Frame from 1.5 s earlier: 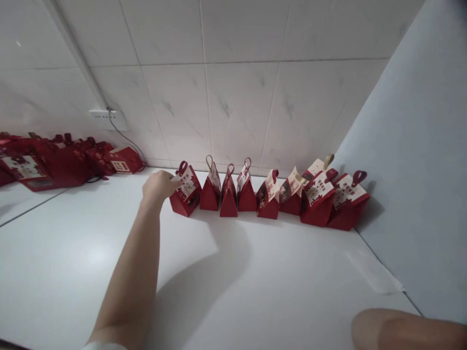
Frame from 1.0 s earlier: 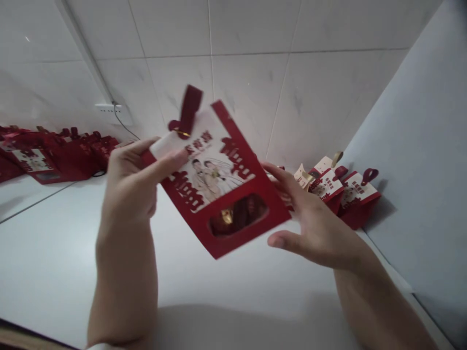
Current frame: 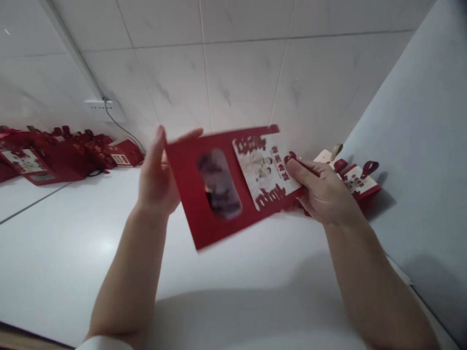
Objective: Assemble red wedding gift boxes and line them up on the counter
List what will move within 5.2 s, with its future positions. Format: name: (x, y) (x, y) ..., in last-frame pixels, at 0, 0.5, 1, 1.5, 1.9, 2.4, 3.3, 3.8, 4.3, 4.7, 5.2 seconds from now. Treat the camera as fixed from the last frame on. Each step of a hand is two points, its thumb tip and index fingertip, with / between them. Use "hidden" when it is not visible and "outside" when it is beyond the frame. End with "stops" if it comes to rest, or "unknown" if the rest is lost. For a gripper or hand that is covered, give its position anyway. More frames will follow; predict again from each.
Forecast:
red gift box with dark red ribbon: (233, 185) (231, 205) (243, 262) (252, 270) (244, 269) (248, 256) (267, 215) (271, 211) (249, 216) (253, 215) (256, 219)
left hand: (175, 127)/(208, 136) (206, 175)/(221, 149) (224, 205)/(249, 180) (232, 197)/(261, 195) (233, 235)/(260, 194) (231, 215)/(259, 184) (233, 210)/(237, 173) (239, 225)/(239, 202) (241, 211)/(239, 202) (249, 221)/(248, 214) (247, 224)/(243, 206)
right hand: (282, 165)/(271, 176) (295, 242)/(282, 245) (312, 228)/(289, 209) (311, 233)/(287, 211) (304, 230)/(283, 211) (303, 226)/(286, 210) (271, 190)/(266, 192) (280, 194)/(277, 188) (257, 196)/(258, 197) (267, 210)/(259, 202) (278, 199)/(277, 190)

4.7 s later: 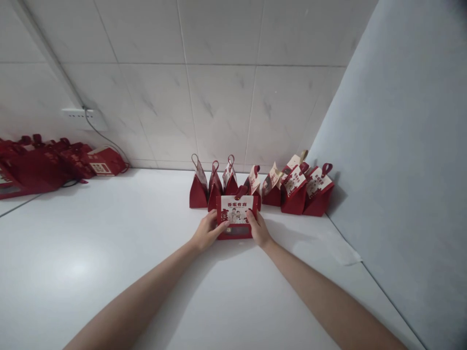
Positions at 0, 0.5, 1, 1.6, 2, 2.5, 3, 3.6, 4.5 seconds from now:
red gift box with dark red ribbon: (236, 216) (239, 218) (240, 221) (238, 232) (238, 237) stops
left hand: (231, 220)/(231, 215) (230, 223)/(227, 208) (230, 226)/(229, 211) (238, 221)/(233, 216) (237, 222)/(233, 228) (236, 224)/(236, 230) (232, 219)/(231, 211) (231, 216)/(230, 216) (237, 220)/(237, 219)
right hand: (247, 209)/(241, 203) (255, 199)/(254, 191) (247, 196)/(240, 197) (246, 217)/(243, 218) (242, 223)/(242, 223) (245, 223)/(238, 225) (249, 216)/(239, 212) (251, 215)/(244, 217) (239, 213)/(235, 216)

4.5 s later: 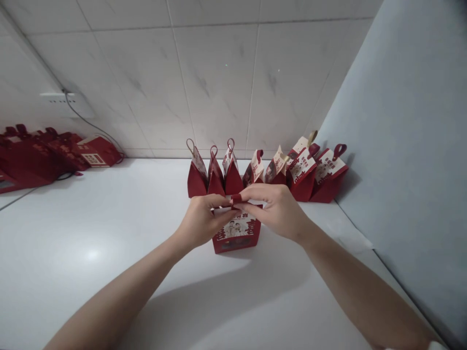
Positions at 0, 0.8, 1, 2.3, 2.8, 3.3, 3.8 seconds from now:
red gift box with dark red ribbon: (236, 229) (230, 205) (229, 207) (229, 199) stops
left hand: (238, 211)/(237, 210) (216, 200)/(218, 191) (211, 199)/(220, 196) (212, 199)/(222, 202) (212, 199)/(222, 201) (212, 198)/(223, 198) (217, 205)/(222, 196)
right hand: (239, 204)/(235, 208) (240, 201)/(240, 192) (236, 217)/(236, 200) (245, 208)/(237, 196) (245, 209)/(238, 196) stops

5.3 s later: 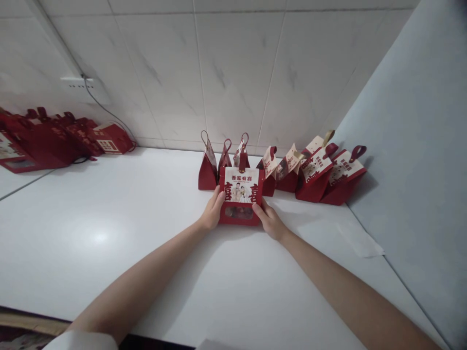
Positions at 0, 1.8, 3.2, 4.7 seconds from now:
left hand: (224, 193)/(227, 181) (229, 196)/(236, 191) (223, 190)/(228, 186) (241, 212)/(221, 178)
right hand: (254, 204)/(248, 192) (248, 216)/(257, 186) (249, 210)/(247, 189) (245, 220)/(242, 205)

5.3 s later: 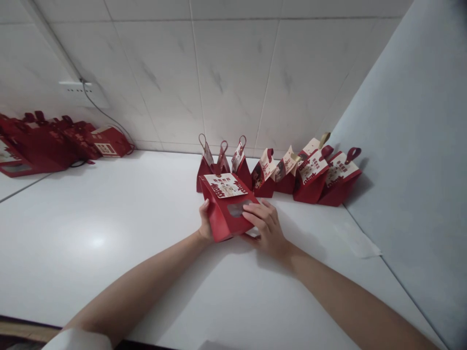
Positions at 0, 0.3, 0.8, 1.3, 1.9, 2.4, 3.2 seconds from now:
red gift box with dark red ribbon: (230, 205) (231, 203) (236, 196) (247, 206) (242, 209) (242, 211) (215, 232)
left hand: (208, 197)/(234, 193) (209, 195)/(236, 193) (212, 190)/(247, 203) (223, 201)/(257, 207) (228, 201)/(258, 205) (230, 203)/(254, 207) (199, 167)/(206, 169)
right hand: (240, 232)/(244, 216) (242, 231)/(237, 224) (246, 231)/(242, 225) (263, 232)/(273, 188) (249, 232)/(263, 191) (258, 234)/(266, 192) (238, 244)/(237, 217)

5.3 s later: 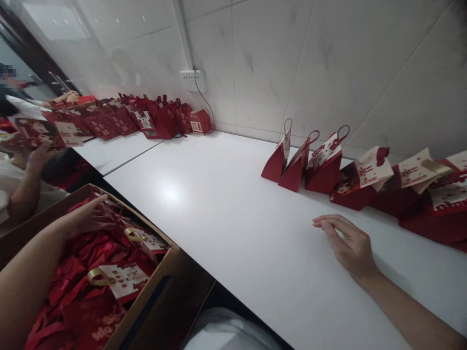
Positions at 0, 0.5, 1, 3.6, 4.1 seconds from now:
red gift box with gold ribbon: (277, 161) (277, 161) (277, 161) (380, 218) (358, 261)
right hand: (323, 224)/(316, 228) (319, 224)/(313, 227) (306, 230)/(301, 233) outside (459, 227)/(409, 186)

